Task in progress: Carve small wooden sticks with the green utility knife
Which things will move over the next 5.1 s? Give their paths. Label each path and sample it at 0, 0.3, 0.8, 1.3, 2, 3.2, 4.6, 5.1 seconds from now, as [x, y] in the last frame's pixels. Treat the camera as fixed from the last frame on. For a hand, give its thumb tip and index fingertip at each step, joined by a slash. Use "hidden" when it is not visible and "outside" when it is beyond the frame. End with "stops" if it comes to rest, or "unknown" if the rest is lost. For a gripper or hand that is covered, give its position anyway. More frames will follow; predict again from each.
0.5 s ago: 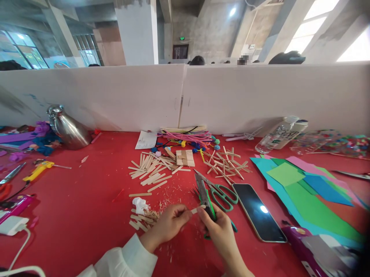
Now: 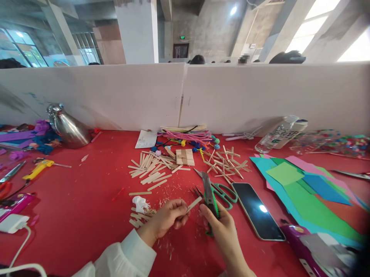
green utility knife: [210, 200] [213, 201] [207, 202] [211, 224] [205, 234] [202, 235] [203, 241] [202, 241]
small flat wooden stick: [194, 204] [196, 208] [195, 211] [180, 197] [183, 202] [180, 208] [181, 211] [181, 211]
left hand: [189, 206]/[184, 216] [195, 219]/[190, 220] [191, 226]/[190, 230] [182, 208]/[183, 200] [186, 204]/[187, 207] [180, 198]/[181, 203] [182, 200]/[184, 204] [182, 201]/[184, 204]
right hand: [201, 204]/[203, 208] [201, 204]/[203, 201] [196, 208]/[200, 208] [208, 231]/[206, 212] [207, 240]/[198, 219] [206, 241]/[197, 222] [206, 243]/[198, 224] [205, 246]/[198, 226]

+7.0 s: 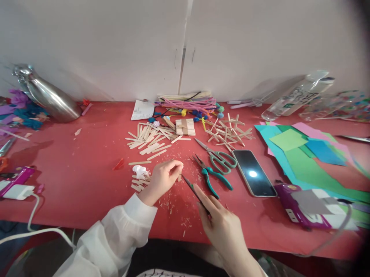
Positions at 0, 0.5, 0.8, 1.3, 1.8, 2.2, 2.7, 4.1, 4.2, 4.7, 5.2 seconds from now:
green utility knife: [198, 197] [198, 199] [201, 200] [198, 198] [198, 200] [198, 198] [199, 201] [199, 197] [203, 204] [203, 197] [205, 195]
small flat wooden stick: [180, 176] [180, 176] [181, 175] [181, 175] [181, 176] [181, 176] [182, 176] [181, 176] [183, 169] [188, 167] [191, 164]
left hand: [181, 167]/[183, 170] [181, 166]/[181, 169] [181, 166]/[182, 169] [183, 168]/[184, 170] [181, 167]/[183, 170] [182, 167]/[183, 170] [183, 169]/[185, 170] [184, 167]/[186, 168] [185, 168]/[187, 170] [185, 174]/[190, 166] [186, 174]/[188, 168]
right hand: [203, 202]/[195, 187] [196, 202]/[195, 188] [205, 205]/[198, 188] [203, 204]/[197, 187] [201, 205]/[195, 189] [205, 204]/[196, 187] [201, 206]/[195, 188] [204, 207]/[193, 190] [204, 204]/[194, 188] [203, 198]/[200, 185] [206, 196]/[204, 182]

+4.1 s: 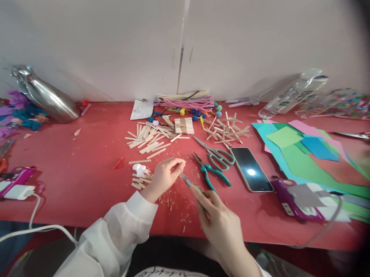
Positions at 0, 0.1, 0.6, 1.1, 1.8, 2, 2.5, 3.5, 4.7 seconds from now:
green utility knife: [198, 193] [203, 200] [202, 193] [204, 192] [201, 192] [203, 190] [207, 190] [200, 187] [200, 187]
small flat wooden stick: [181, 173] [183, 167] [188, 165] [190, 162] [190, 163] [190, 163] [192, 164] [188, 159] [185, 157]
right hand: [203, 202]/[192, 187] [203, 200]/[194, 185] [202, 194]/[199, 182] [205, 192]/[203, 179] [202, 191]/[199, 179] [200, 192]/[199, 180] [205, 193]/[202, 180] [202, 192]/[199, 179] [202, 193]/[199, 177]

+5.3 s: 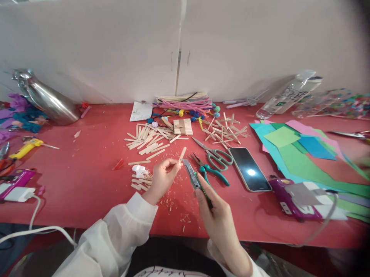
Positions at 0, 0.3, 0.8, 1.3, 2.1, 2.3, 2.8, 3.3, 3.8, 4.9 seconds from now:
green utility knife: [199, 186] [198, 186] [195, 189] [198, 187] [193, 190] [192, 190] [199, 191] [200, 192] [200, 189] [213, 165]
right hand: [199, 191]/[197, 177] [200, 192]/[197, 176] [196, 194]/[193, 179] [200, 194]/[196, 177] [195, 194]/[193, 179] [194, 194]/[192, 179] [200, 193]/[195, 178] [201, 194]/[196, 179] [197, 193]/[194, 179] [205, 171]/[207, 173]

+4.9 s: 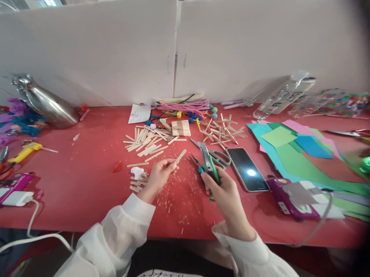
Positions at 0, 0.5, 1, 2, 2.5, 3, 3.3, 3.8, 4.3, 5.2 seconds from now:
green utility knife: [210, 166] [191, 163] [186, 166] [205, 160] [197, 183] [192, 184] [189, 185] [194, 189] [197, 185] [190, 184]
small flat wooden stick: [180, 158] [177, 159] [176, 161] [185, 165] [180, 158] stops
left hand: [176, 164]/[177, 164] [179, 164]/[176, 170] [179, 166]/[177, 170] [179, 169]/[178, 176] [173, 164]/[173, 170] [174, 165]/[175, 169] [173, 163]/[174, 166] [178, 165]/[178, 171] stops
right hand: [202, 172]/[204, 174] [185, 168]/[187, 167] [179, 173]/[184, 171] [200, 167]/[202, 157] [197, 186]/[192, 172] unknown

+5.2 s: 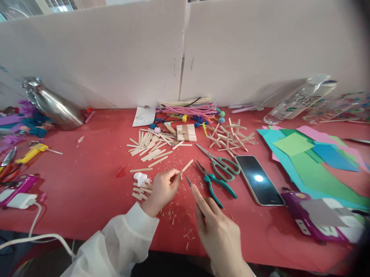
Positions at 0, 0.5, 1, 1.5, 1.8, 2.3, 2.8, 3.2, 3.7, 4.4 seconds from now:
green utility knife: [197, 195] [202, 197] [198, 199] [205, 202] [211, 200] [209, 201] [204, 201] [194, 202] [197, 200] [193, 203]
small flat wooden stick: [186, 167] [188, 167] [187, 166] [189, 169] [193, 172] [185, 164] [187, 166] [182, 167] [182, 165] [180, 167]
right hand: [203, 207]/[194, 187] [201, 199]/[200, 185] [202, 205]/[197, 186] [208, 208]/[200, 187] [211, 207]/[203, 188] [207, 207]/[204, 188] [206, 209]/[199, 187] [195, 207]/[196, 189] [200, 210]/[195, 188] [193, 211]/[194, 192]

